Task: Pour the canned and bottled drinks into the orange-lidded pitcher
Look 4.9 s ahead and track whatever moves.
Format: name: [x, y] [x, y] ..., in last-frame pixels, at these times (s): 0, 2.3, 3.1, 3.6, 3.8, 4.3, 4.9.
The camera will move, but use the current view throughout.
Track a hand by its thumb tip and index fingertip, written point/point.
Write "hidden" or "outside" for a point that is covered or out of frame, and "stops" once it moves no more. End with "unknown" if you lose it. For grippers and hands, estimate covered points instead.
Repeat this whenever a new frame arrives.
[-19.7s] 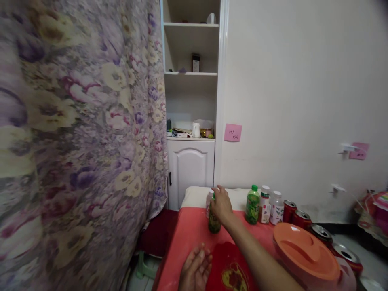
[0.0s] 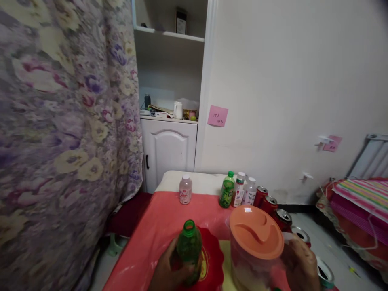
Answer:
green plastic tea bottle: [189, 251] [191, 260] [192, 262] stops
green bottle cap: hidden [223, 288] [201, 233] [197, 235] [197, 236] [196, 230] [197, 232]
clear pitcher with orange lid: [253, 252] [250, 267] stops
left hand: [194, 265]/[191, 236] [196, 272]/[191, 236] [195, 281]/[195, 239] stops
right hand: [287, 238]/[281, 242] outside/[211, 266] [205, 246]/[193, 225] [199, 241]/[183, 240] [197, 241]/[183, 241] [188, 244]/[195, 229] [192, 252]/[197, 227]

